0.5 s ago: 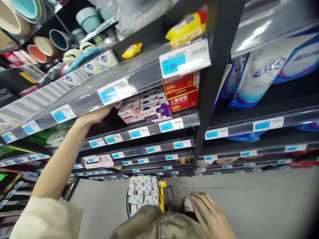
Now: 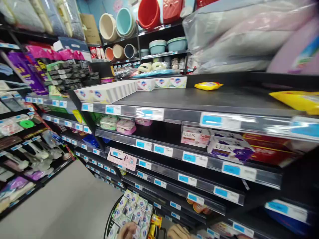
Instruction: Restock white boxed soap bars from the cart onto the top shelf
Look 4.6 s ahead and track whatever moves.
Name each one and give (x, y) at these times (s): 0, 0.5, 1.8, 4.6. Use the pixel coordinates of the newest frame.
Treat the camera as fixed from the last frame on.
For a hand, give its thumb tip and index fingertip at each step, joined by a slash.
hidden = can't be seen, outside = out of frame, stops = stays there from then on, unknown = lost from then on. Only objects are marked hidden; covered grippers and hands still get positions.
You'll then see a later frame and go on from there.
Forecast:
left hand: (136, 208)/(138, 208) outside/(97, 238) outside (137, 223)/(144, 214)

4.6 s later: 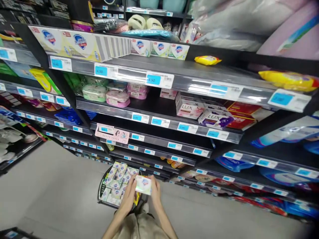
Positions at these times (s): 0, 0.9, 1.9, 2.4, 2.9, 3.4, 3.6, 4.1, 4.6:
white and green soap box: (143, 185) (159, 194) (151, 181) (153, 182) (148, 182) (150, 189) stops
left hand: (135, 182)/(138, 175) (145, 186)/(152, 181) (140, 183)/(143, 170) (146, 189)/(146, 175) (142, 182)/(139, 176) (142, 184)/(136, 192) (143, 186)/(138, 193) (137, 184)/(140, 182) (147, 192)/(143, 174)
right hand: (152, 177)/(145, 181) (173, 192)/(164, 186) (156, 187)/(157, 173) (161, 180)/(157, 172) (160, 183)/(153, 174) (163, 183)/(153, 193) (163, 183)/(153, 192) (156, 190)/(151, 186) (156, 191)/(156, 181)

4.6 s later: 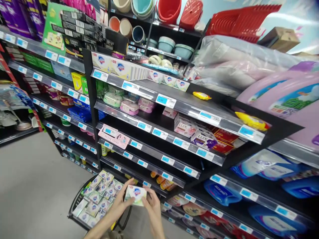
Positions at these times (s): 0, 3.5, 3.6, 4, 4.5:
right hand: (143, 198)/(144, 189) (126, 160)/(122, 156) (128, 173)/(125, 172) (115, 204)/(113, 204) (103, 207)/(101, 207)

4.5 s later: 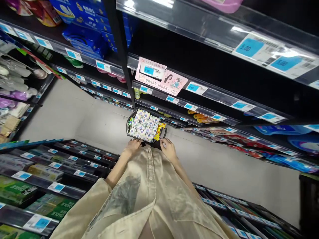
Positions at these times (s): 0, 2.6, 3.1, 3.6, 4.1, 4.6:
white and yellow soap box: hidden hidden hidden (186, 116) (187, 119) (177, 128)
left hand: (141, 145)/(142, 142) (141, 138)/(139, 138) unknown
right hand: (162, 142)/(159, 141) (176, 134)/(177, 136) (175, 121)/(173, 120) unknown

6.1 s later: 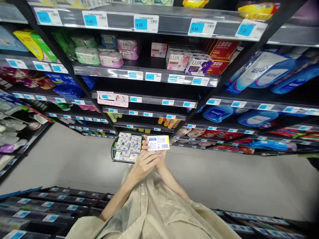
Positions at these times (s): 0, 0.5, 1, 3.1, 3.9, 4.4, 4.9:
white and yellow soap box: (159, 143) (157, 152) (142, 163) outside outside stops
left hand: (155, 160)/(162, 158) (154, 165)/(159, 162) (150, 169)/(139, 156) unknown

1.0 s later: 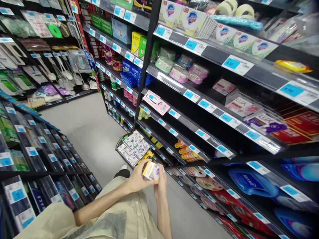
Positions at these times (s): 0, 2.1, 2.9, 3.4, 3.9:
white and yellow soap box: (151, 171) outside outside stops
right hand: (160, 167)/(156, 167) outside outside (152, 141)/(150, 142) (144, 168)/(145, 169)

